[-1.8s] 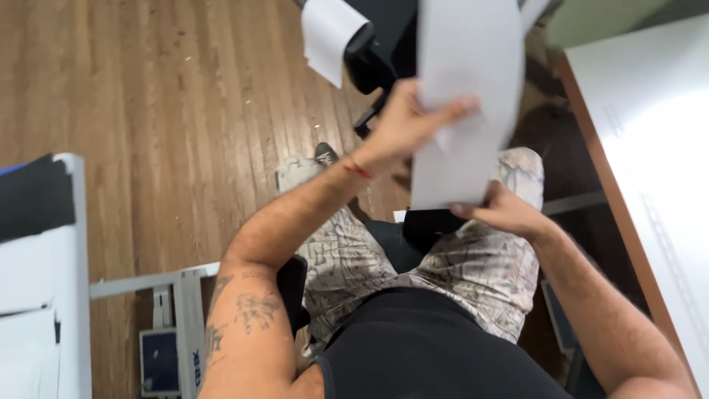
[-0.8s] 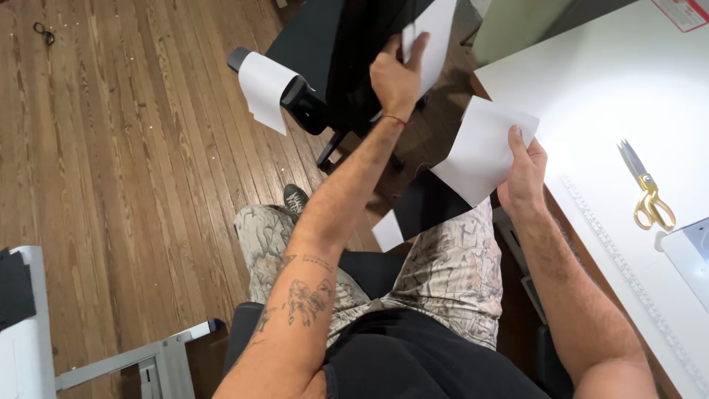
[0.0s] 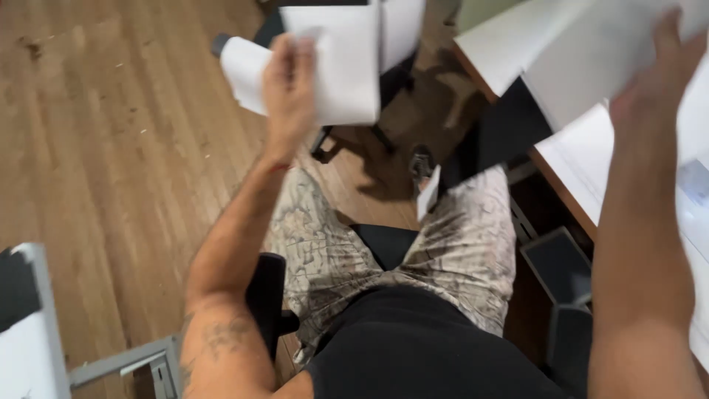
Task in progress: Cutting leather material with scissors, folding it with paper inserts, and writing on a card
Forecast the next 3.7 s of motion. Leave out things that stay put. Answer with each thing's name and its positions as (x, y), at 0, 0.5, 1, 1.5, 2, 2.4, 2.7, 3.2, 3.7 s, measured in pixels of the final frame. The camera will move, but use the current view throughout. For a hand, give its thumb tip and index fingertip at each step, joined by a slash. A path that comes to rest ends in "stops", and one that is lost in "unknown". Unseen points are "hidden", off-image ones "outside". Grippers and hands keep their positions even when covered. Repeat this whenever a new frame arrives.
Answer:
gold-handled scissors: (629, 129) (629, 129) (629, 129) (629, 129) (647, 137) (637, 143) (590, 137) (574, 108) (630, 76)
black leather strip with white ends: (526, 111) (546, 92) (561, 76) (577, 95) stops
black leather strip with white ends: (332, 61) (268, 103) (341, 197) (325, 198) (342, 171) stops
left hand: (305, 44)/(312, 49) (224, 121)/(218, 137) (291, 206)/(298, 200) (284, 201)/(277, 185) (515, 162)/(516, 139) (527, 128)/(526, 130) (532, 120)/(528, 125) (522, 124)/(521, 129) (473, 89)/(476, 85)

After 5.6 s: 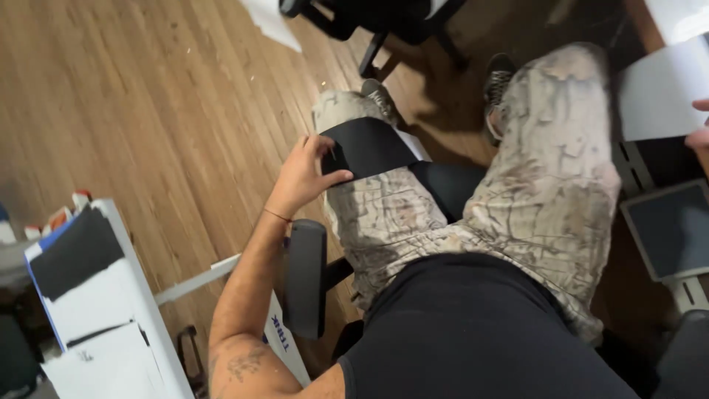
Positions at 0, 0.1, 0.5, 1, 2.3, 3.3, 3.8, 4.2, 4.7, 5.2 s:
gold-handled scissors: hidden hidden (448, 99) (378, 156) (376, 125) (373, 117) (376, 115) (380, 113) (388, 90) (374, 102)
black leather strip with white ends: (366, 150) (358, 151) (339, 179) (330, 175) (314, 167) (327, 161) (330, 159) (330, 159) (334, 150) (334, 150)
left hand: (351, 170)/(334, 143) (345, 177)/(323, 134) (311, 206)/(307, 197) (315, 162)/(312, 143) (334, 119)/(325, 120) (356, 107)/(343, 109) (361, 104)/(348, 107) (363, 103)/(350, 107) (261, 127)/(229, 98) (308, 167)/(293, 147)

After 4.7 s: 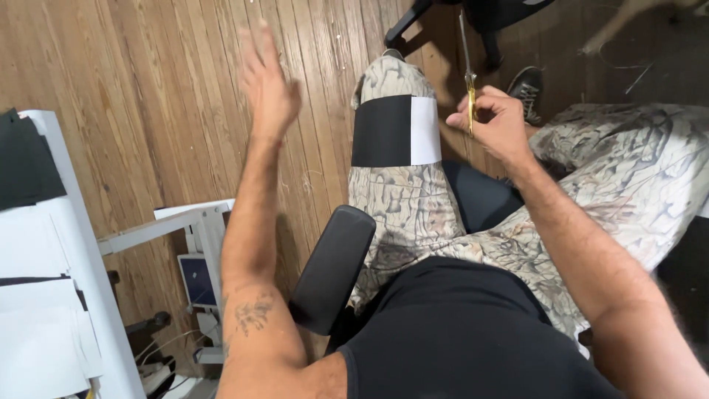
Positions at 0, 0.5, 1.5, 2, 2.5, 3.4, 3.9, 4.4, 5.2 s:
gold-handled scissors: (470, 82) (464, 93) (560, 116) (542, 181) (548, 192) (541, 195) (539, 201) (550, 194) (557, 200)
black leather strip with white ends: (385, 131) (385, 131) (402, 116) (411, 130) (415, 145) (423, 145) (423, 144) (426, 146) (417, 148)
left hand: (298, 76)/(272, 28) (355, 143)/(339, 114) (447, 113)/(439, 111) (486, 163)/(491, 158) (501, 197)/(496, 191) (511, 191)/(505, 188) (516, 177)/(492, 192) (509, 191)/(509, 191) (510, 187)/(500, 189)
right hand: (447, 119)/(458, 117) (435, 127)/(463, 101) (506, 152)/(540, 161) (494, 239)/(554, 213) (495, 239)/(558, 225) (483, 235)/(550, 219) (484, 240)/(548, 223) (491, 220)/(554, 213) (510, 227)/(573, 232)

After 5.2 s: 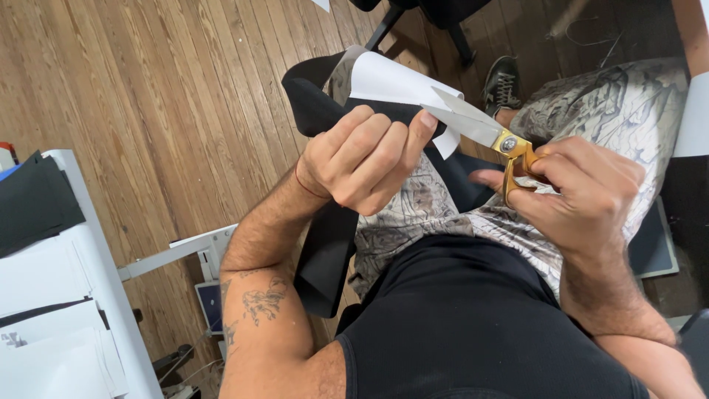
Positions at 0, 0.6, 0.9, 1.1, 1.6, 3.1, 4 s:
gold-handled scissors: (506, 143) (527, 68) (605, 14) (604, 30) (445, 193) (420, 112) (427, 76)
black leather strip with white ends: (354, 102) (424, 103) (435, 42) (430, 59) (472, 181) (384, 165) (378, 145)
left hand: (431, 115)/(423, 118) (468, 104)/(464, 85) (382, 115)/(363, 34) (360, 115)/(340, 62) (302, 90)/(323, 111) (358, 150)/(349, 144) (362, 132)/(351, 140)
right hand: (469, 176)/(528, 170) (468, 119)/(481, 60) (513, 53)/(547, 38) (546, 42)/(555, 38) (457, 197)/(460, 194) (407, 151)/(420, 154) (413, 109)/(417, 109)

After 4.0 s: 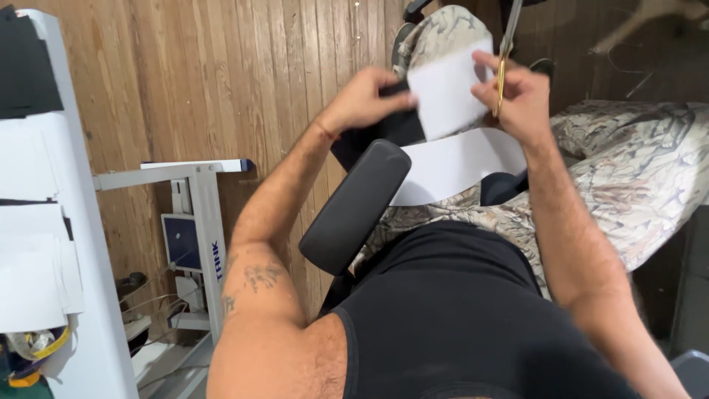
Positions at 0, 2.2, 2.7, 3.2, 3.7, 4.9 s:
gold-handled scissors: (504, 55) hidden hidden outside outside outside
black leather strip with white ends: (427, 116) outside outside outside outside outside
left hand: (416, 96)/(399, 103) outside outside outside (682, 256)/(674, 238) outside
right hand: (475, 87)/(479, 89) outside unknown

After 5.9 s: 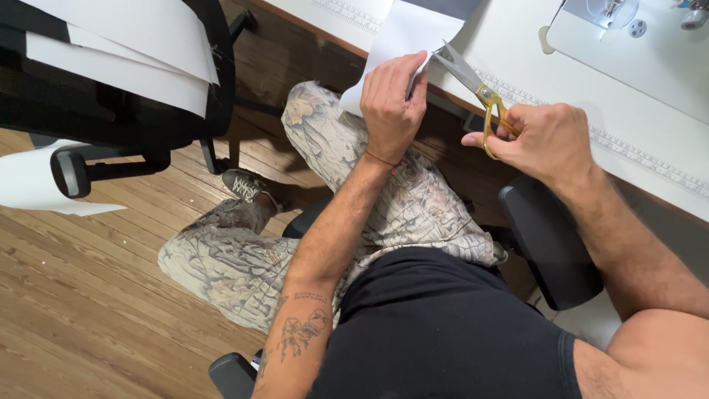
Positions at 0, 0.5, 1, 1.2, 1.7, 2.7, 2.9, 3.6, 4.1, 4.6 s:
gold-handled scissors: (485, 94) (487, 97) (473, 78) (471, 74) (474, 77) (496, 74) (454, 72) (338, 64) (267, 60) (272, 53)
black leather strip with white ends: (415, 29) (410, 34) (412, 30) (413, 30) (408, 33) (390, 82) stops
black leather strip with white ends: (135, 28) (135, 28) (135, 28) (135, 28) (135, 28) (135, 28) (171, 47) (200, 125) (201, 113) (194, 104)
left hand: (425, 70)/(424, 56) (423, 68)/(422, 54) (428, 66)/(426, 57) (431, 69)/(429, 58) (430, 69)/(428, 56) (231, 125)/(245, 129) (219, 90)/(211, 87) (233, 156)/(220, 137) (286, 183)/(276, 168) (201, 174)/(205, 154)
right hand: (466, 141)/(525, 144) (471, 139)/(513, 146) (448, 132)/(504, 127) (446, 120)/(501, 121) (449, 120)/(506, 122) (462, 87)/(469, 93) (452, 128)/(439, 114) (328, 132)/(306, 83) (256, 114)/(266, 96) (255, 125)/(268, 104)

